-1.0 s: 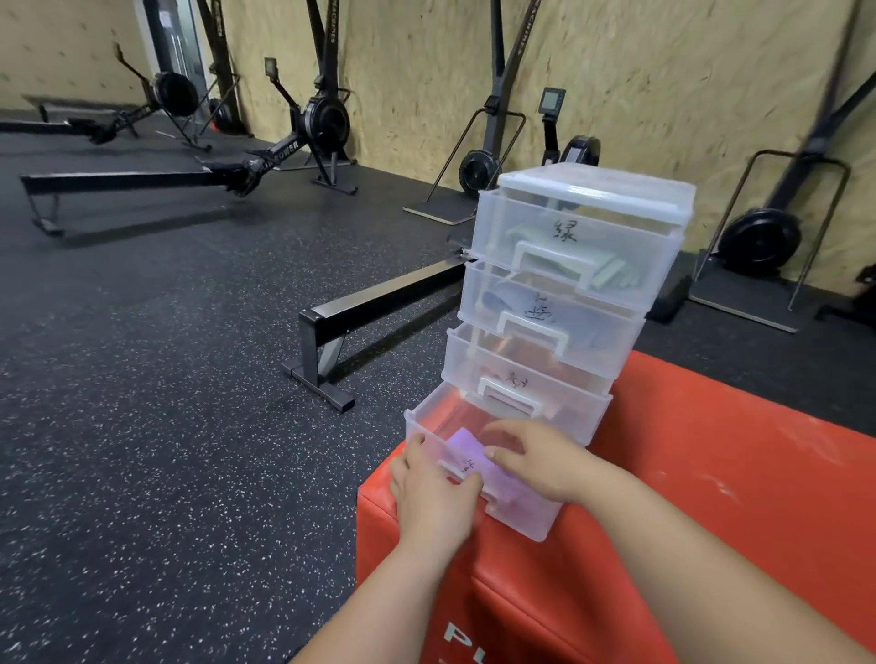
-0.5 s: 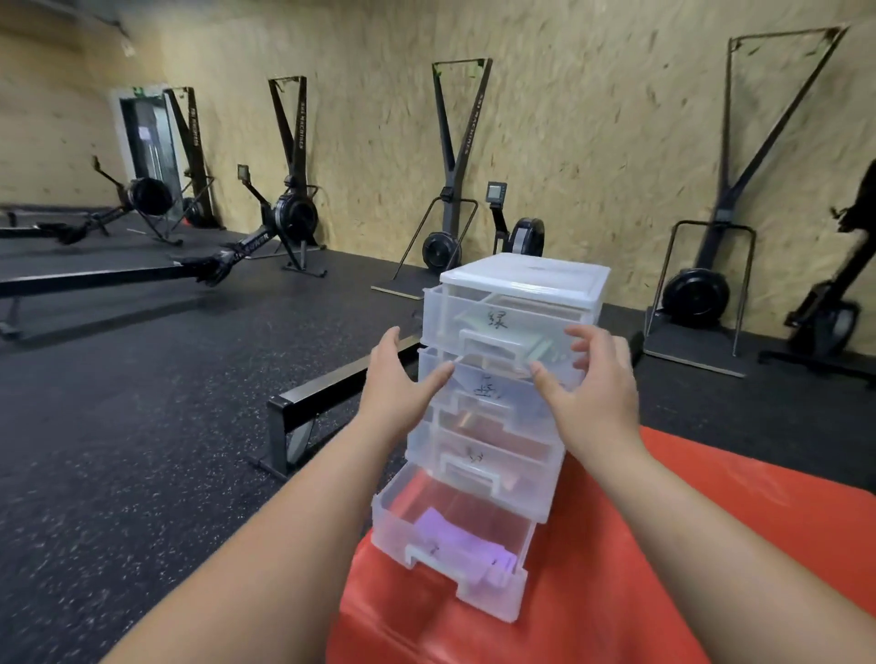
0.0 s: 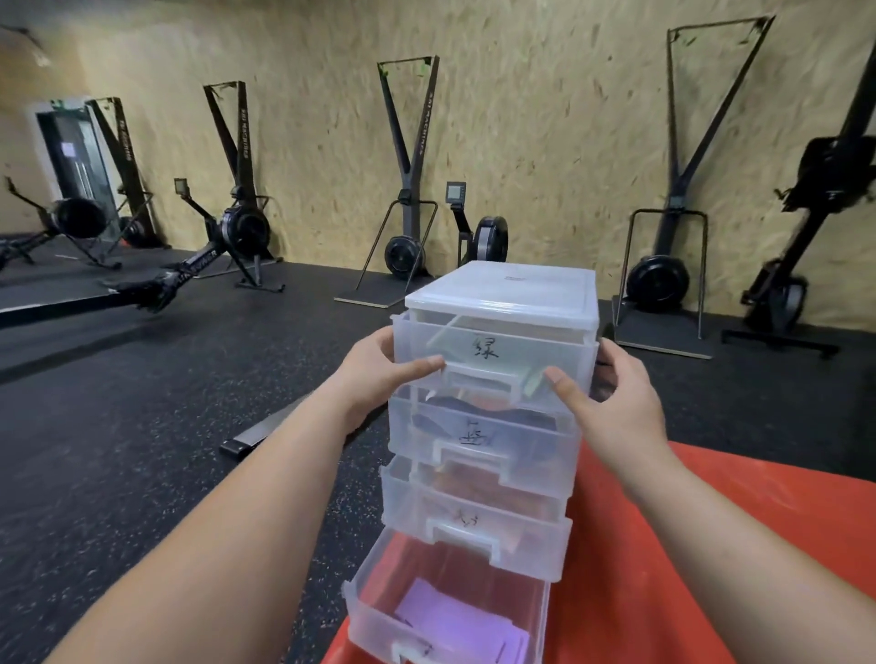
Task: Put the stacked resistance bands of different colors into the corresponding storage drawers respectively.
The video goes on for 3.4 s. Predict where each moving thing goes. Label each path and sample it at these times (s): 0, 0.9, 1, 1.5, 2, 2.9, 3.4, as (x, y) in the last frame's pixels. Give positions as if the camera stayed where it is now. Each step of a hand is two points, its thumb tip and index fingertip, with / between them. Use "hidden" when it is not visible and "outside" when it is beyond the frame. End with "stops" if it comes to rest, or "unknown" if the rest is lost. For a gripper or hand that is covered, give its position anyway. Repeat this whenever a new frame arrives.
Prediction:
clear plastic drawer labeled 蓝 (blue): (480, 434) (483, 433) (488, 426) (493, 415) stops
clear plastic drawer labeled 粉 (pink): (474, 513) (474, 513) (474, 513) (474, 513) (483, 490) (487, 477) (487, 477)
clear plastic drawer for purple bands: (449, 612) (449, 612) (449, 612) (449, 612) (449, 612) (452, 606) (476, 546)
left hand: (444, 364)/(427, 336) (425, 426)/(416, 398) (431, 417)/(422, 396) (437, 421)/(409, 393) (427, 484)/(418, 449) (378, 632)/(368, 577) (421, 533)/(392, 491)
right hand: (552, 371)/(587, 340) (537, 463)/(574, 418) (541, 453)/(573, 418) (545, 459)/(575, 426) (535, 517)/(565, 477) outside/(553, 569) (525, 581)/(572, 521)

